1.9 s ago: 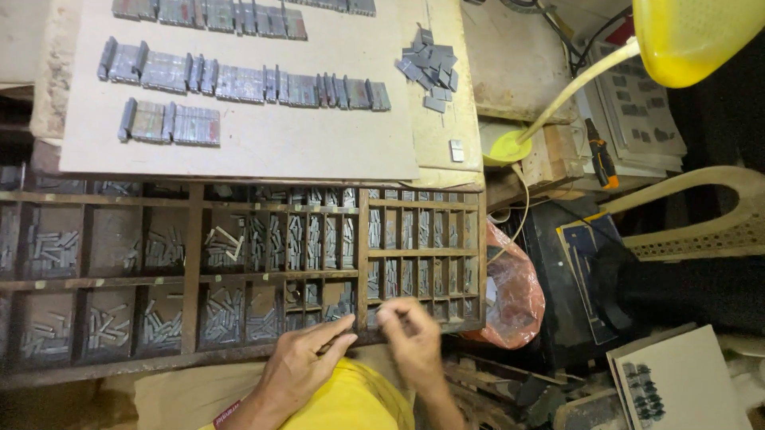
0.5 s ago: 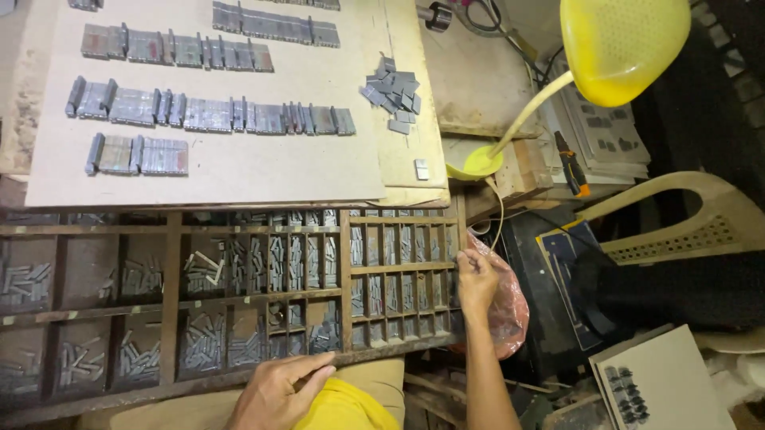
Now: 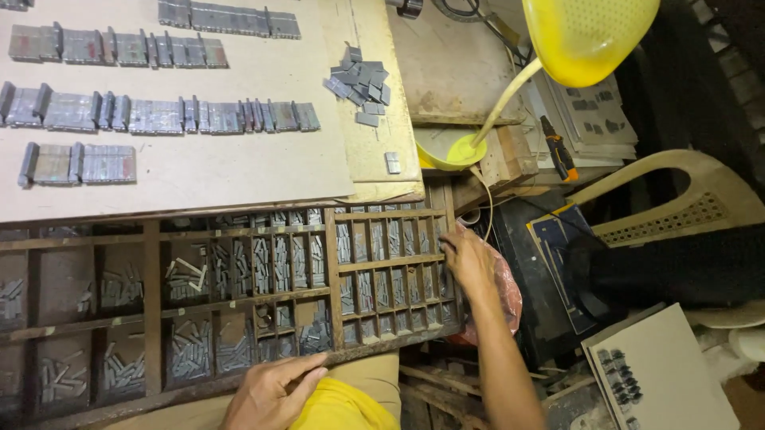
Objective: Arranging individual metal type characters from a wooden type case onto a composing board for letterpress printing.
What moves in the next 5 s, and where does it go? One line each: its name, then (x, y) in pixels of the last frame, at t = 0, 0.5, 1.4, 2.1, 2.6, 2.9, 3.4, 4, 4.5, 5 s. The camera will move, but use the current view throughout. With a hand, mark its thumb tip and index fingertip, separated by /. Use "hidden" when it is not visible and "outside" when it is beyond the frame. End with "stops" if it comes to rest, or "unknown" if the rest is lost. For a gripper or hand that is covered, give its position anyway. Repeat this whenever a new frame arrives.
small bunch of metal type: (322, 364) (321, 364) (360, 347) (377, 339) (385, 337) (386, 336) (383, 338) (391, 329) (394, 327) (407, 320)
single metal type piece: hidden hidden hidden hidden hidden hidden hidden (451, 265) (458, 279) (409, 319)
left hand: (322, 375)/(326, 350) (319, 377)/(324, 350) (359, 352)/(366, 348) (376, 342)/(381, 335) (385, 340)/(387, 334) (385, 339)/(387, 335) (383, 341)/(385, 335) (393, 331)/(395, 327) (395, 334)/(397, 321) (394, 346)/(408, 313)
right hand: (442, 247)/(441, 236) (448, 234)/(449, 242) (456, 269)/(450, 263) (452, 250)/(450, 240) (444, 248)/(444, 235) (445, 249)/(437, 234) (443, 252)/(438, 241) (455, 267)/(459, 262) (459, 283)/(459, 274) (409, 327)/(407, 317)

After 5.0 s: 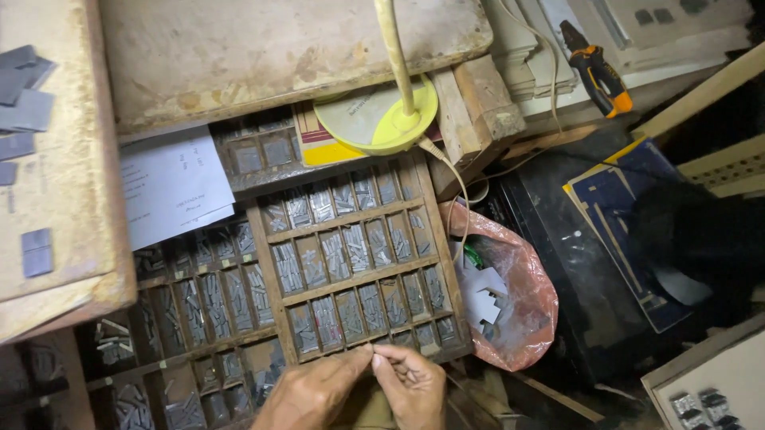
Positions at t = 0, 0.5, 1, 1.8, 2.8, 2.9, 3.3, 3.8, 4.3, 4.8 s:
small bunch of metal type: (372, 352) (373, 352) (375, 347) (368, 354) (343, 353) (350, 354) (345, 349) (350, 345) (343, 349) (342, 351)
left hand: (357, 387)/(368, 346) (365, 372)/(374, 344) (366, 363)/(375, 340) (360, 363)/(370, 345) (339, 361)/(344, 350) (347, 362)/(354, 350) (345, 364)/(344, 331) (352, 357)/(352, 325) (346, 361)/(345, 328) (345, 362)/(344, 338)
right hand: (375, 361)/(372, 348) (384, 354)/(382, 321) (384, 352)/(376, 329) (441, 262)/(440, 248) (418, 248)/(422, 247) (420, 245)/(423, 245) (443, 254)/(442, 247) (439, 253)/(440, 252) (381, 335)/(374, 321) (392, 349)/(387, 338)

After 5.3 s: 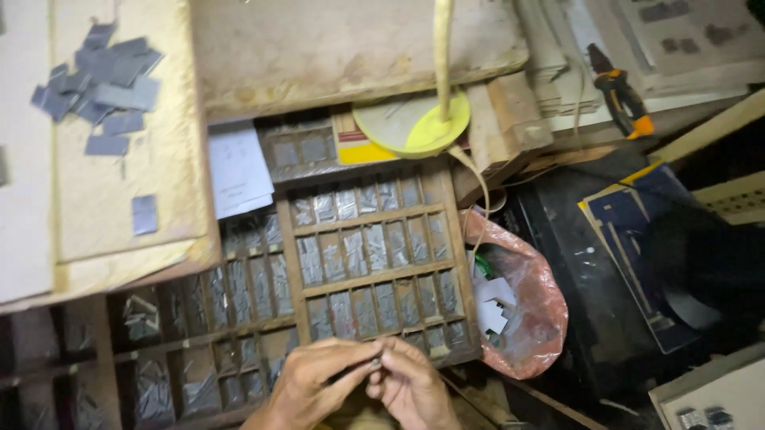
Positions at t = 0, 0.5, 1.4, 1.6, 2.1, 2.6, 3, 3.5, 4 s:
small bunch of metal type: (375, 360) (367, 342) (344, 346) (342, 349) (328, 356) (297, 368) (278, 365) (268, 358) hidden
left hand: (375, 369)/(381, 343) (355, 354)/(371, 334) (341, 358)/(347, 333) (338, 361)/(344, 337) (327, 368)/(332, 344) (294, 380)/(301, 354) (275, 379)/(282, 350) (266, 371)/(273, 343) (418, 253)/(438, 262)
right hand: (379, 350)/(374, 352) (463, 272)/(461, 259) (435, 237)/(438, 231) (437, 239)/(432, 244) (455, 244)/(438, 231) (447, 244)/(440, 223) (451, 242)/(436, 216) (445, 249)/(442, 249) (446, 346)/(446, 338)

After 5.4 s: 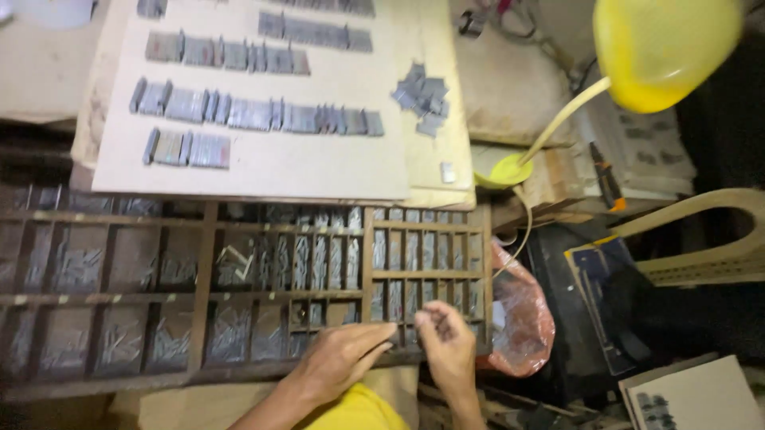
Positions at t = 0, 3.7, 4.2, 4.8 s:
small grey metal type block: (152, 7) (152, 7) (165, 14) (44, 61)
right hand: (419, 317)/(423, 308) (380, 58)/(389, 65) outside/(157, 5) (24, 120)/outside

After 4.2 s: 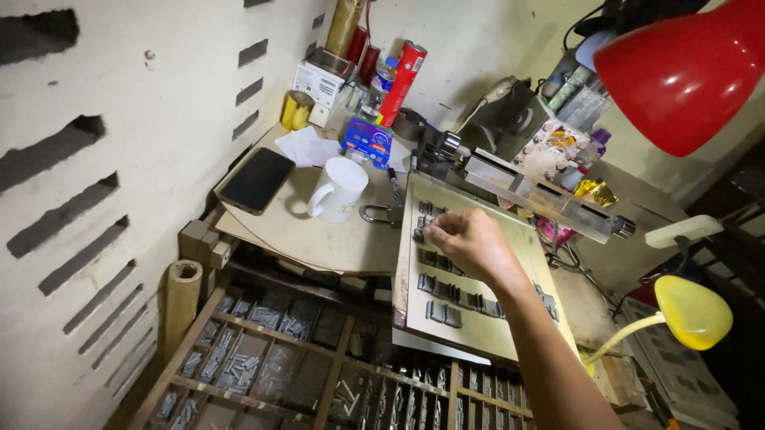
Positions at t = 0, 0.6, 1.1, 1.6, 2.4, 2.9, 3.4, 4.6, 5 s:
small grey metal type block: (418, 235) (395, 256) (416, 400) outside hidden hidden hidden hidden hidden
right hand: (430, 236)/(429, 236) (400, 285)/(399, 292) outside outside outside outside outside outside outside

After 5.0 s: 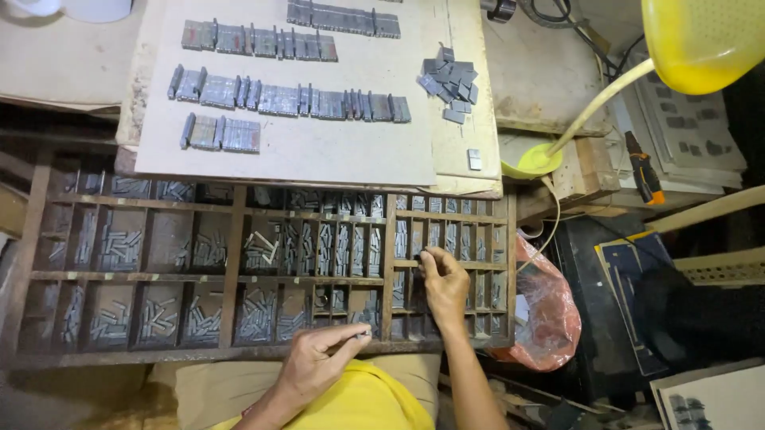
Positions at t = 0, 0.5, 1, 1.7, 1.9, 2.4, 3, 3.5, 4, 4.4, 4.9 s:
small bunch of metal type: (363, 334) (364, 329) (370, 337) (374, 344) (374, 345) (373, 354) (375, 358) (379, 353) (371, 339) (366, 340) (373, 337)
left hand: (364, 344)/(367, 327) (362, 341)/(364, 324) (368, 347)/(371, 330) (371, 351)/(377, 334) (368, 351)/(375, 335) (368, 357)/(377, 341) (372, 361)/(378, 347) (376, 357)/(383, 346) (370, 349)/(375, 332) (366, 350)/(370, 332) (371, 345)/(378, 332)
right hand: (425, 258)/(424, 251) (459, 291)/(459, 284) (387, 337)/(382, 330) (385, 351)/(380, 334) (382, 352)/(377, 338) (382, 355)/(377, 348) (384, 362)/(380, 356) (388, 358)/(387, 352) (433, 269)/(430, 265) (443, 284)/(440, 278) (457, 310)/(458, 296)

